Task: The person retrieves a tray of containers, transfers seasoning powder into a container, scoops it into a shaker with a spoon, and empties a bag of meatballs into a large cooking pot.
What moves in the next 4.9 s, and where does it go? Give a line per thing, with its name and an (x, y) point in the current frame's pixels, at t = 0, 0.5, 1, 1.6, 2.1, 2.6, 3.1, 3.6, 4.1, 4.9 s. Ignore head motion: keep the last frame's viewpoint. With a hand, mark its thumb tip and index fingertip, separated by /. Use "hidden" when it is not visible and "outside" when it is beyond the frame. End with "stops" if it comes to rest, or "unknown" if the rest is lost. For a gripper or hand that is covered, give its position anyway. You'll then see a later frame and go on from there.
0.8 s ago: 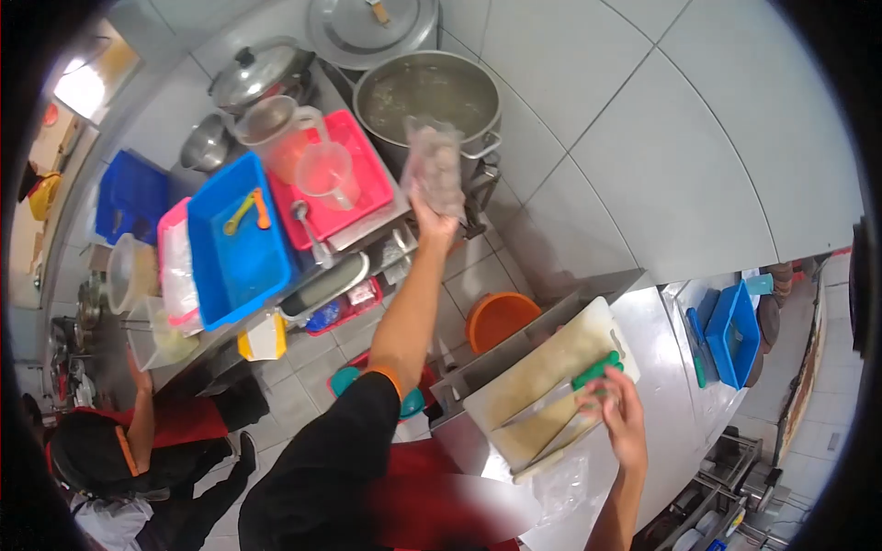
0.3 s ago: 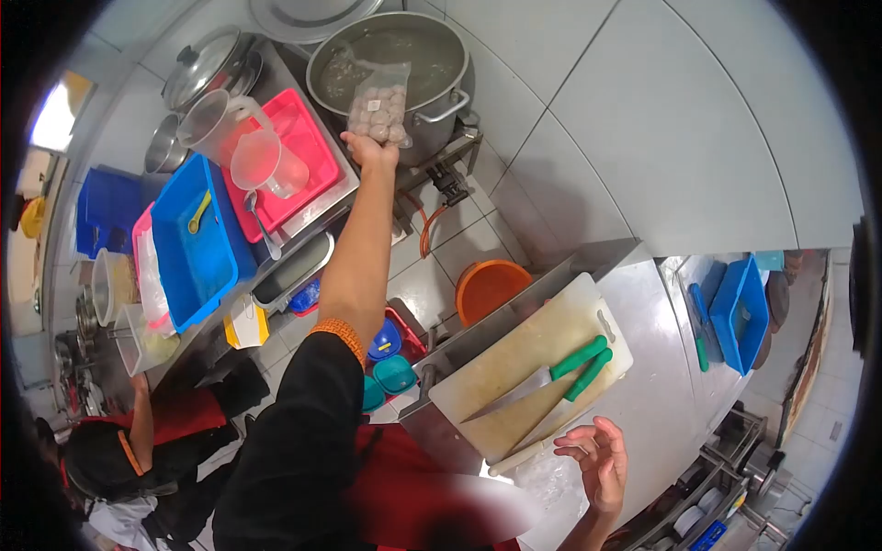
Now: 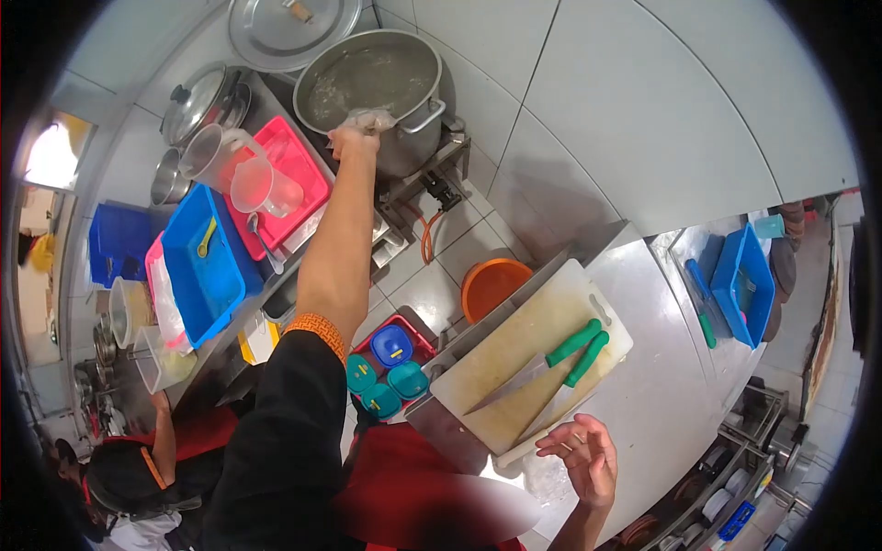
clear plastic meatball bag: (367, 124) (378, 120) (360, 111) (395, 91) (568, 479) outside outside outside (571, 542) hidden
empty crumpled clear plastic bag: (549, 477) (549, 477) (549, 477) (549, 477) (598, 486) outside outside outside (566, 541) hidden
gray trash bin lid: hidden hidden hidden hidden hidden hidden (625, 536) (618, 472) (623, 479) (635, 492)
left hand: (331, 128)/(345, 122) (363, 119)/(365, 115) (337, 91)/(336, 89) (347, 118)/(363, 99) (513, 498)/(526, 482) outside outside (595, 495)/(606, 490) (598, 500)/(605, 495) (592, 547)/(598, 540)
right hand: (603, 459)/(578, 415) (598, 460)/(568, 419) (605, 463)/(578, 421) (578, 473)/(606, 467) (575, 497)/(579, 495) outside outside outside (562, 547)/(562, 549) (550, 522)/(549, 521)

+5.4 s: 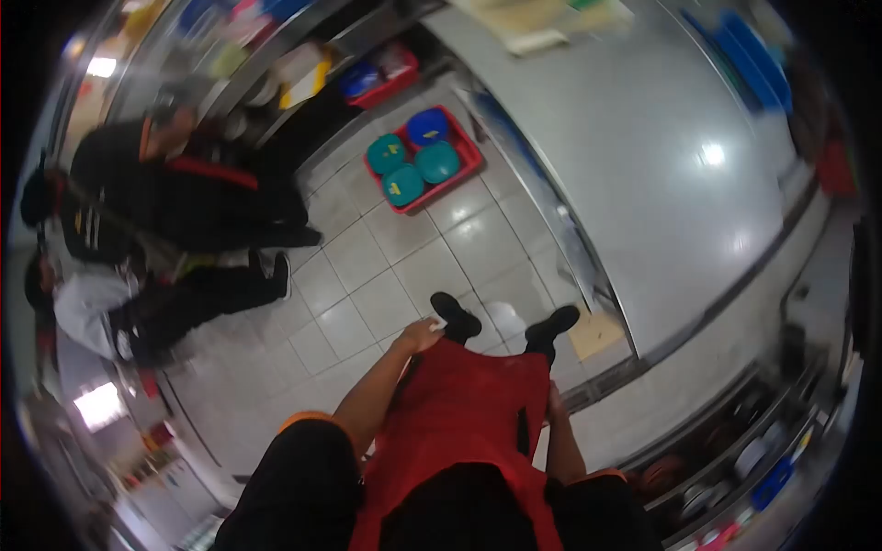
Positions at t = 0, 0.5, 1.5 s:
left hand: (446, 332)/(438, 323) (388, 334)/(382, 326) (354, 195)/(367, 190)
right hand: (542, 374)/(525, 378) (497, 329)/(501, 323) (446, 131)/(443, 131)

